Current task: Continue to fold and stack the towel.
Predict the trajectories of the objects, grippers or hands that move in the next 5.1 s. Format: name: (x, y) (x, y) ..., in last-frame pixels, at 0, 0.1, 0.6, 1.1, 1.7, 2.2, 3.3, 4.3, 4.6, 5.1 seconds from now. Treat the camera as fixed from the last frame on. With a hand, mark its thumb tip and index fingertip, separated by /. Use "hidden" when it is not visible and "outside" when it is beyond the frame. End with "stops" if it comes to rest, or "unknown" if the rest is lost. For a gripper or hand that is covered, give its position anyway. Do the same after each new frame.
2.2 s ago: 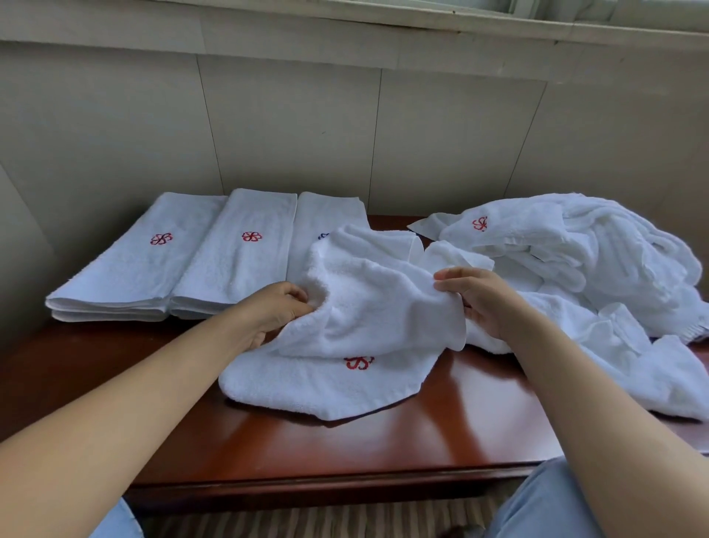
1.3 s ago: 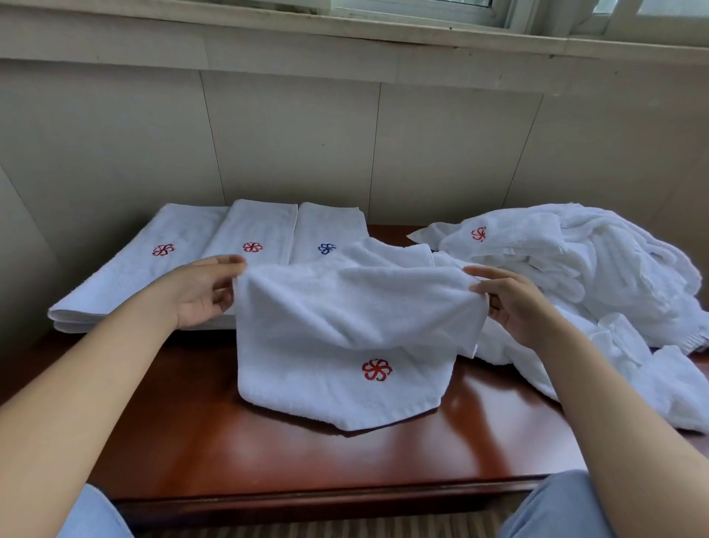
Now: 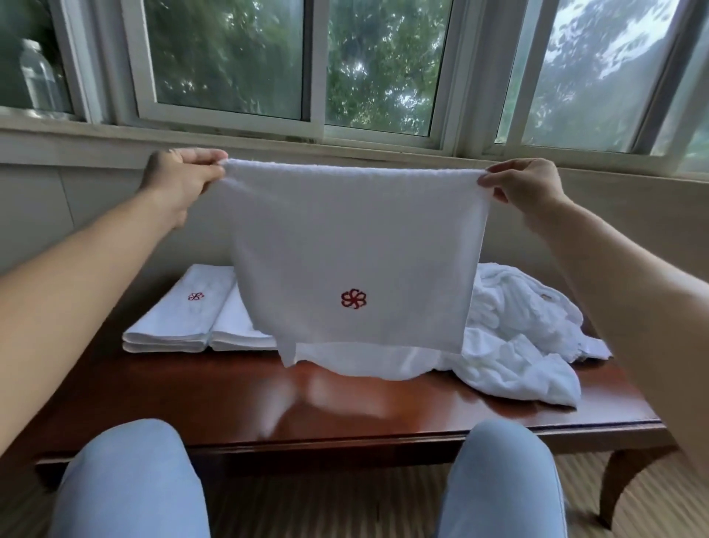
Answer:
white towel with red flower: (357, 264) (351, 280) (335, 276) (333, 312) (334, 366) (337, 365) (333, 366) (336, 371) (336, 371) (335, 344)
left hand: (225, 171)/(228, 161) (221, 180)/(218, 167) (173, 189)/(174, 181) (245, 235)/(227, 200) (262, 366)/(254, 350) (262, 382)/(248, 373) (245, 405)/(241, 402) (239, 417)/(245, 419) (242, 411)/(237, 414) (237, 344)/(236, 336)
right hand: (478, 181)/(484, 173) (473, 194)/(479, 185) (479, 192)/(482, 188) (415, 229)/(425, 210) (397, 359)/(396, 354) (426, 380)/(434, 382) (417, 401)/(416, 403) (436, 417)/(437, 418) (436, 419)/(434, 423) (447, 358)/(442, 342)

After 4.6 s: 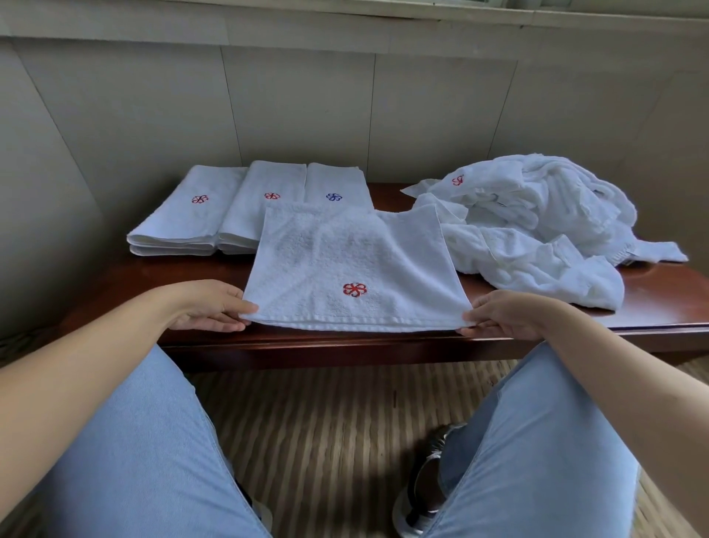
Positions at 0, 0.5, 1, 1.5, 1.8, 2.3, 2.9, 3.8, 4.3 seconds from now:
white towel with red flower: (354, 272) (353, 241) (356, 137) (332, 282) (324, 277) (323, 273) (326, 295) stops
left hand: (257, 310)/(254, 313) (243, 241)/(241, 232) (183, 11)/(179, 16) (223, 182)/(219, 183) (234, 195)/(231, 193) (223, 209)/(224, 206) (216, 317)/(223, 318) (324, 286)/(324, 269) (302, 278)/(300, 259)
right hand: (461, 320)/(459, 323) (481, 256)/(476, 240) (539, 6)/(531, 11) (430, 181)/(429, 193) (406, 193)/(404, 194) (422, 218)/(418, 209) (431, 311)/(438, 311) (332, 281)/(338, 266) (339, 277)/(346, 259)

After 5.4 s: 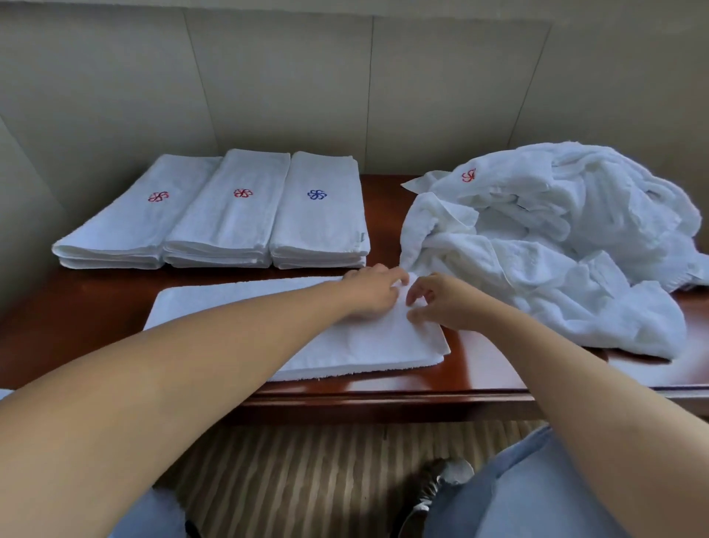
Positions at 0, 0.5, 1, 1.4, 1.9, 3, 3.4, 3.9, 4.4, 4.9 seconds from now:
white towel with red flower: (332, 338) (320, 331) (302, 312) (258, 226) (109, 131) (72, 127) (152, 187) (177, 220) (163, 204) (151, 199)
left hand: (395, 288)/(405, 284) (408, 288)/(393, 285) (377, 231)/(375, 223) (208, 41)/(201, 25) outside outside (107, 103)/(112, 82) (170, 175)/(168, 155) (125, 195)/(113, 194) (85, 213)/(86, 196)
right hand: (407, 316)/(407, 306) (409, 308)/(431, 306) (415, 295)/(414, 292) (358, 83)/(383, 94) outside (112, 29)/outside (193, 114)/(177, 104) (200, 170)/(205, 150) (176, 197)/(190, 186) (128, 237)/(124, 214)

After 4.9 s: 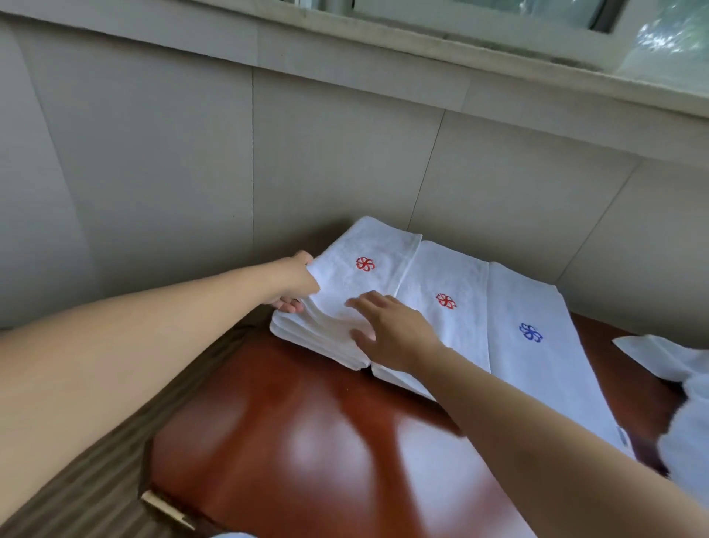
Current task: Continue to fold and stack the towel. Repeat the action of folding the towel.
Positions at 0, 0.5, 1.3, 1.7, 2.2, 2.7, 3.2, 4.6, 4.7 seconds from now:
white towel with purple flower: (687, 444) (687, 444) (687, 444) (687, 444) (687, 444) (687, 444) outside outside outside
left hand: (312, 286)/(311, 262) (292, 314)/(300, 314) (351, 285)/(357, 271) (348, 334)/(355, 312) (514, 431)/(517, 384) outside outside/(706, 462) (626, 104)/(639, 100) (657, 96)/(661, 88)
right hand: (349, 331)/(347, 300) (372, 340)/(369, 330) (356, 302)/(359, 286) (354, 367)/(363, 324) (547, 449)/(562, 390) outside outside outside outside

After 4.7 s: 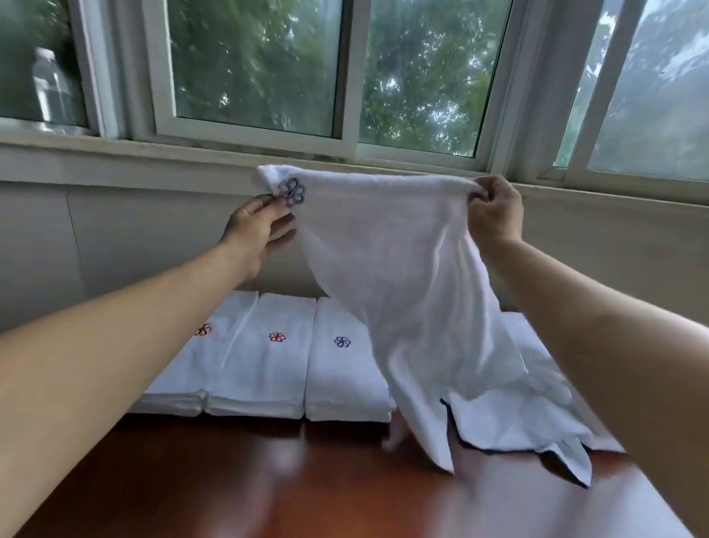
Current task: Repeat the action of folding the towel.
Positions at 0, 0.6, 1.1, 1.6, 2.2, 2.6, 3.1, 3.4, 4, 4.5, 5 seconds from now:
white towel with purple flower: (404, 291) (378, 426) (365, 425) (362, 423) (362, 417) (361, 447) (369, 444) (369, 428) (392, 429) (406, 405) (410, 365)
left hand: (288, 204)/(288, 200) (300, 386)/(299, 385) (322, 382)/(321, 382) (283, 394)/(269, 378) (293, 385)/(289, 389) (295, 420)/(288, 424) (330, 398)/(319, 397) (323, 352)/(317, 354) (334, 355)/(335, 346) (323, 328)/(324, 321) (275, 233)/(271, 220)
right hand: (480, 199)/(466, 192) (458, 429)/(448, 431) (385, 412)/(405, 417) (418, 409)/(423, 406) (412, 375)/(418, 374) (442, 432)/(444, 431) (441, 442)/(453, 446) (494, 402)/(496, 406) (520, 409)/(514, 401) (559, 376)/(548, 368) (602, 281)/(591, 263)

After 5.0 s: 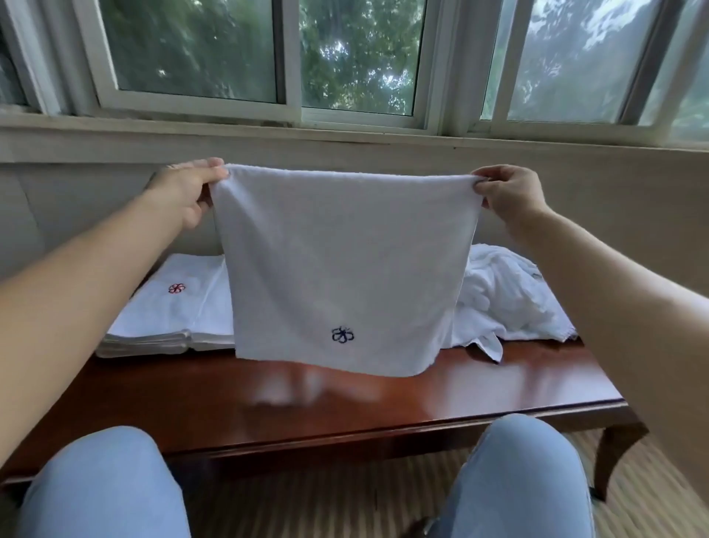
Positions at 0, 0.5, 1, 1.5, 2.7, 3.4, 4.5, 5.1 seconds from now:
white towel with purple flower: (343, 268) (316, 295) (296, 281) (304, 286) (316, 344) (317, 339) (315, 341) (311, 320)
left hand: (226, 175)/(220, 163) (188, 202)/(184, 193) (154, 200)/(155, 200) (132, 175)/(169, 184) (261, 376)/(240, 371) (240, 360)/(241, 360) (243, 398)/(242, 391) (232, 336)/(238, 330)
right hand: (476, 191)/(469, 180) (431, 210)/(416, 205) (409, 198)/(419, 210) (429, 174)/(403, 174) (409, 360)/(421, 356) (409, 345)/(414, 347) (406, 373)/(410, 366) (413, 331)/(403, 324)

